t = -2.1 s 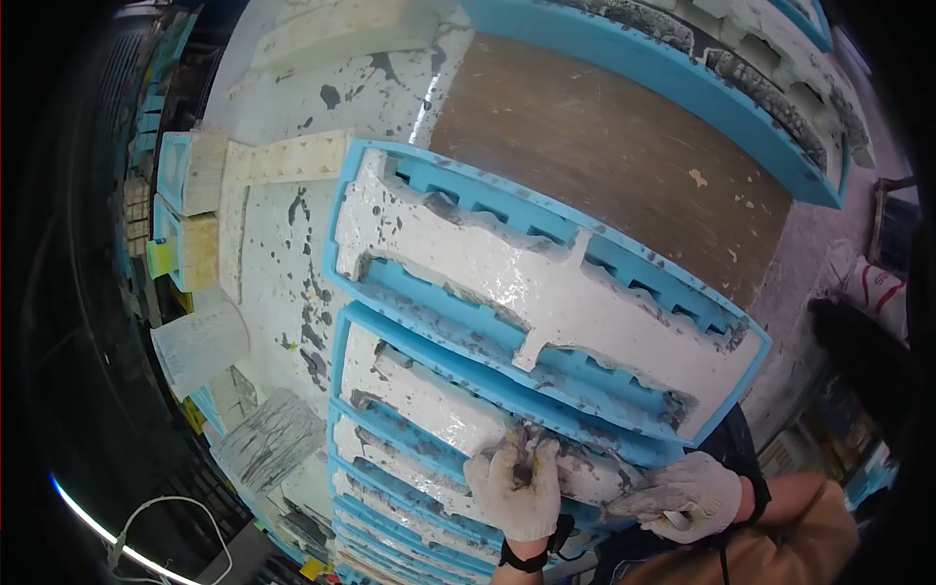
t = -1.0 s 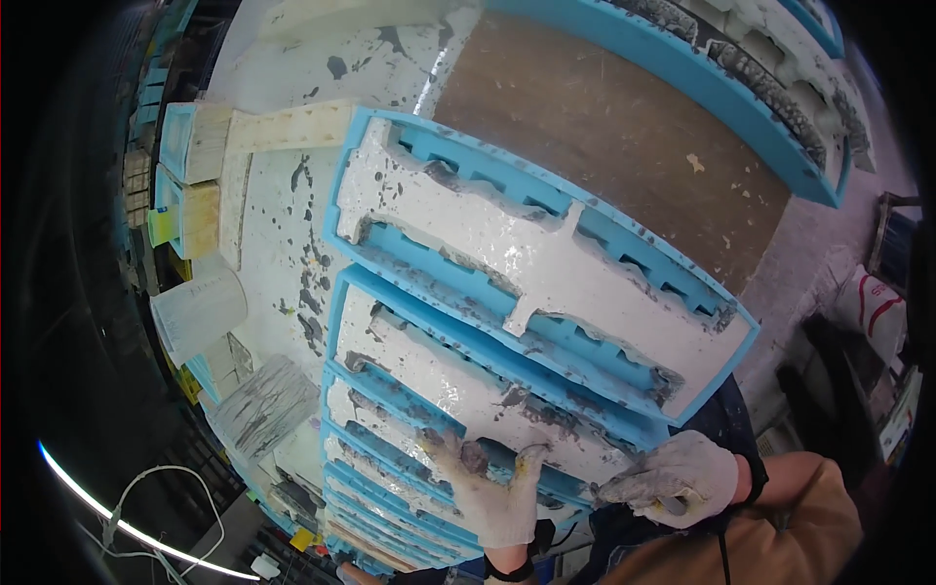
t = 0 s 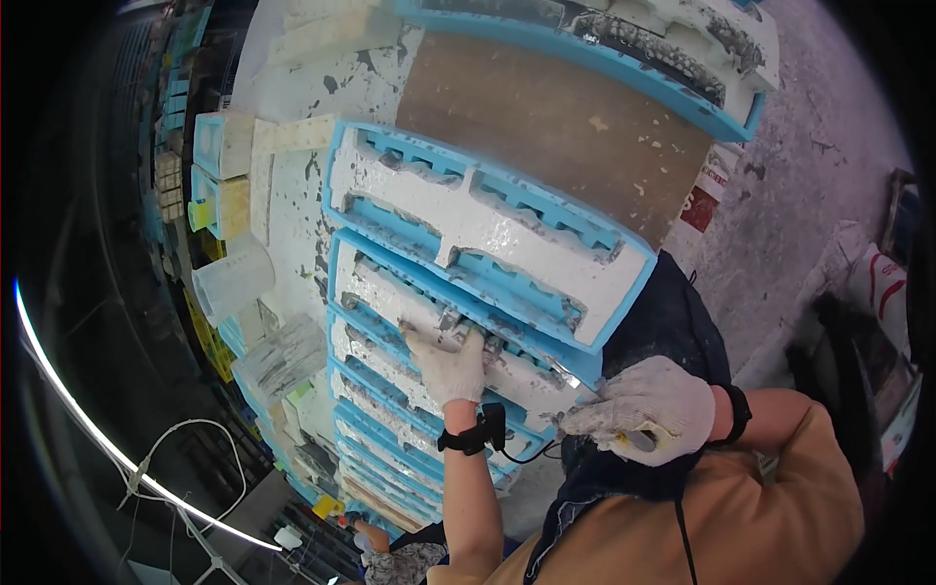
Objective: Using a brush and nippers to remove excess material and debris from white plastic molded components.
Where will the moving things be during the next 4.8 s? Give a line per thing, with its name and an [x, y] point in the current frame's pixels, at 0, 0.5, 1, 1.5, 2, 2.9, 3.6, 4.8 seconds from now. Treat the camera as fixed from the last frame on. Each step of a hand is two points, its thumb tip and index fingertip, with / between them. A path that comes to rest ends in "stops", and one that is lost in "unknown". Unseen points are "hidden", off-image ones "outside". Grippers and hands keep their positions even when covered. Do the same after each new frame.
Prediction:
white molded strip with pegs: [450, 333] [449, 328] [443, 322] [444, 323] [446, 331] [446, 328] [435, 368] [433, 427]
thin metal trimming tool: [592, 395] [597, 388] [604, 380] [566, 391] [557, 392] [618, 395] [573, 397] [565, 405]
left hand: [473, 330]/[401, 326] [478, 327]/[402, 328] [479, 336]/[409, 330] [486, 340]/[412, 332] [452, 366]/[410, 345] [485, 340]/[417, 343] [443, 387]/[417, 358] [454, 480]/[442, 432]
right hand: [607, 437]/[563, 424] [606, 438]/[573, 424] [608, 424]/[576, 410] [574, 430]/[541, 414] [562, 430]/[528, 409] [626, 435]/[590, 430] [583, 435]/[544, 424] [552, 403]/[520, 397]

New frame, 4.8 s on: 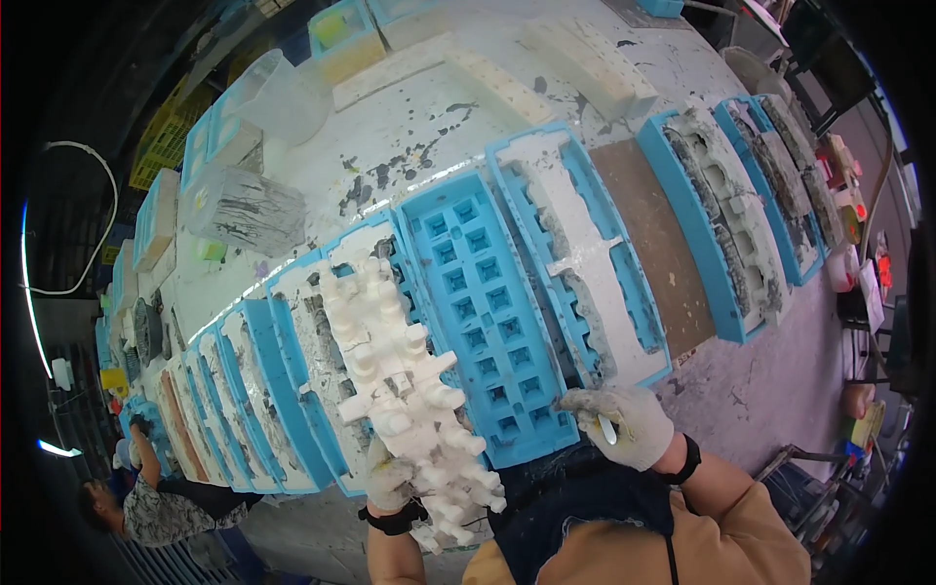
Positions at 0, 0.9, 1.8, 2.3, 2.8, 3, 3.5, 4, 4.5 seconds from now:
white molded strip with pegs: [402, 395] [394, 420] [460, 337] [486, 322] [505, 313] [493, 316] [498, 312] [498, 313] [539, 315]
thin metal trimming tool: [603, 424] [624, 432] [619, 440] [625, 433] [578, 383] [529, 340] [474, 307] [502, 314] [589, 295]
left hand: [399, 462]/[395, 406] [412, 497]/[398, 431] [483, 360]/[434, 332] [502, 389]/[443, 361] [543, 435]/[513, 422] [544, 435]/[516, 419] [542, 442]/[519, 419] [526, 441]/[512, 418] [474, 412]/[457, 374]
right hand: [582, 422]/[566, 404] [604, 427]/[590, 413] [599, 435]/[588, 422] [606, 426]/[597, 413] [561, 390]/[549, 361] [518, 348]/[504, 316] [482, 331]/[469, 317] [499, 322]/[490, 306] [569, 298]/[565, 279]

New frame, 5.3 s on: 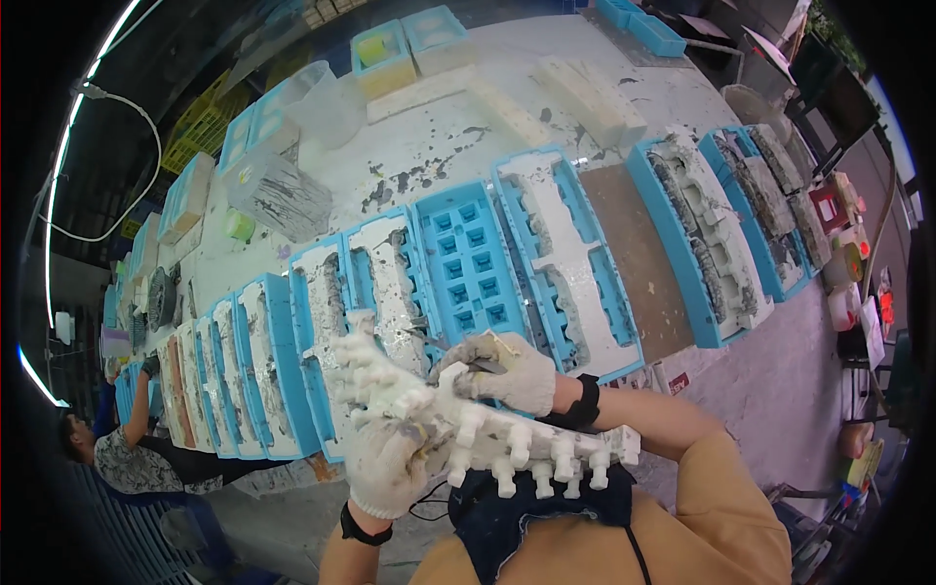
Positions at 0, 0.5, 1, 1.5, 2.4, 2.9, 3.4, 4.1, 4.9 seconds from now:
thin metal trimming tool: [480, 363] [573, 386] [571, 384] [559, 380] [510, 428] [473, 451] [458, 456] [443, 457] [447, 452]
left hand: [416, 452]/[424, 434] [427, 437]/[418, 436] [410, 443]/[381, 408] [445, 430]/[449, 400] [424, 433]/[434, 391] [397, 406]/[400, 385] [421, 431]/[423, 401] [416, 425]/[419, 408] [422, 428]/[423, 412]
right hand: [456, 389]/[440, 369] [556, 393]/[545, 369] [561, 388]/[550, 370] [549, 379]/[538, 358] [538, 455]/[511, 442] [493, 475]/[481, 456] [478, 477]/[465, 458] [456, 470]/[449, 458] [462, 459]/[451, 450]

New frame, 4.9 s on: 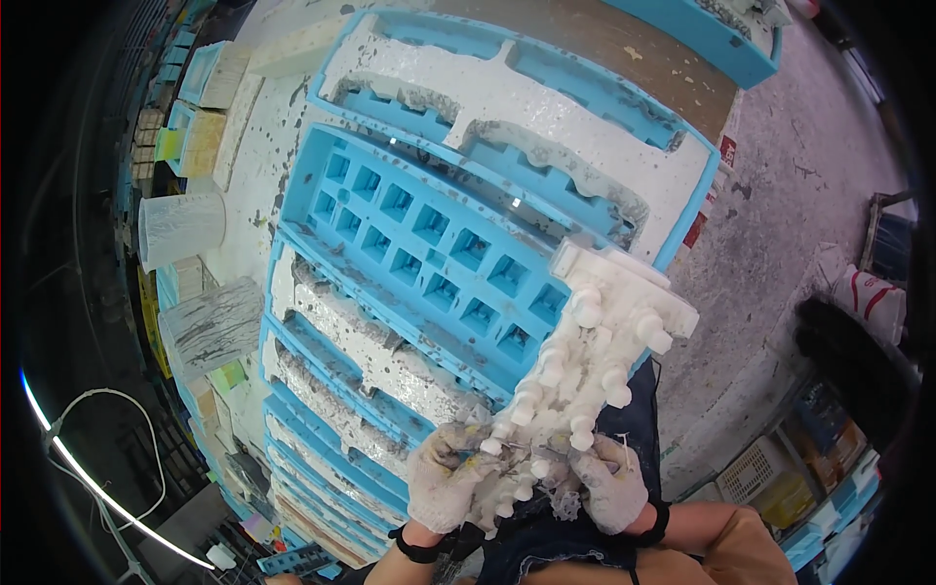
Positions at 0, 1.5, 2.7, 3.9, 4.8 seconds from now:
right hand: [576, 451]/[557, 442] [572, 459]/[554, 447] [569, 463]/[553, 449] stops

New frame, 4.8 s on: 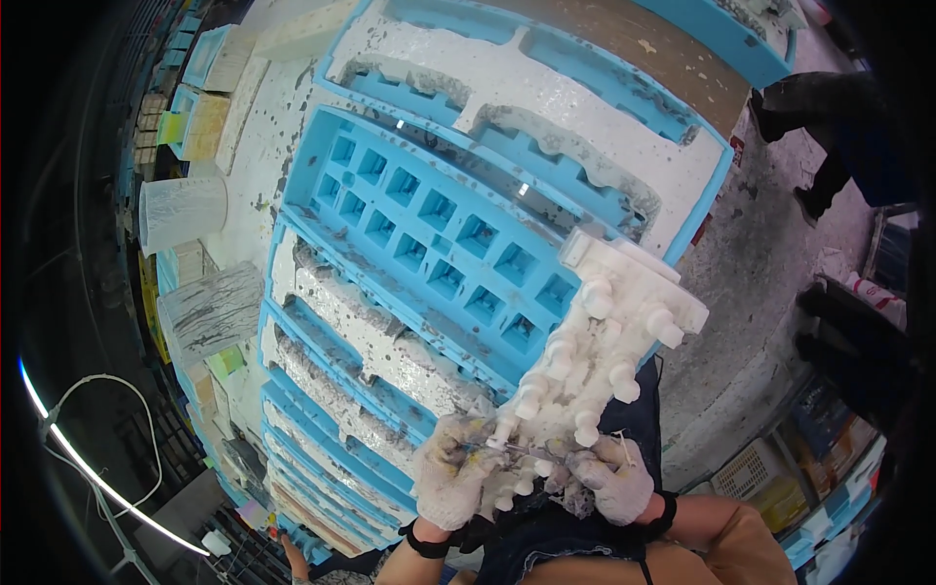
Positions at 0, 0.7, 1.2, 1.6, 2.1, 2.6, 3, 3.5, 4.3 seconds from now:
right hand: [571, 464]/[556, 450] [567, 467]/[555, 458] [565, 469]/[557, 460] [566, 474]/[556, 469] [572, 470]/[558, 461] [585, 457]/[570, 448] [577, 457]/[561, 449] [568, 460]/[556, 455] [572, 460]/[553, 448]

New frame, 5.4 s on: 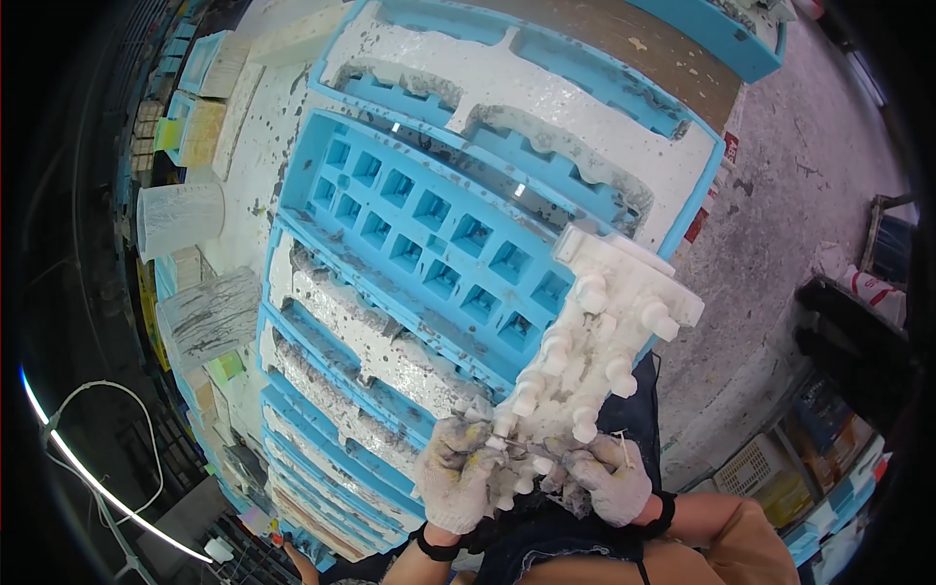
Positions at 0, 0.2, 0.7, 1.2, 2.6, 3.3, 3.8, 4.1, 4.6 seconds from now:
thin metal trimming tool: [553, 453] [552, 454] [549, 457] [551, 453] [549, 460] [549, 459] [548, 462] [548, 467] [562, 474]
left hand: [496, 454]/[483, 429] [496, 451]/[482, 430] [496, 453]/[486, 433] [495, 446]/[481, 434] [492, 447]/[479, 431] [503, 457]/[484, 433] [502, 451]/[484, 431] [502, 455]/[483, 432] [509, 479]/[471, 429]
right hand: [573, 459]/[554, 446] [568, 464]/[557, 458] [565, 464]/[550, 461] [567, 467]/[556, 456] [566, 471]/[558, 463] [567, 468]/[560, 466] [567, 476]/[554, 466] [571, 473]/[553, 466] [599, 482]/[574, 468]

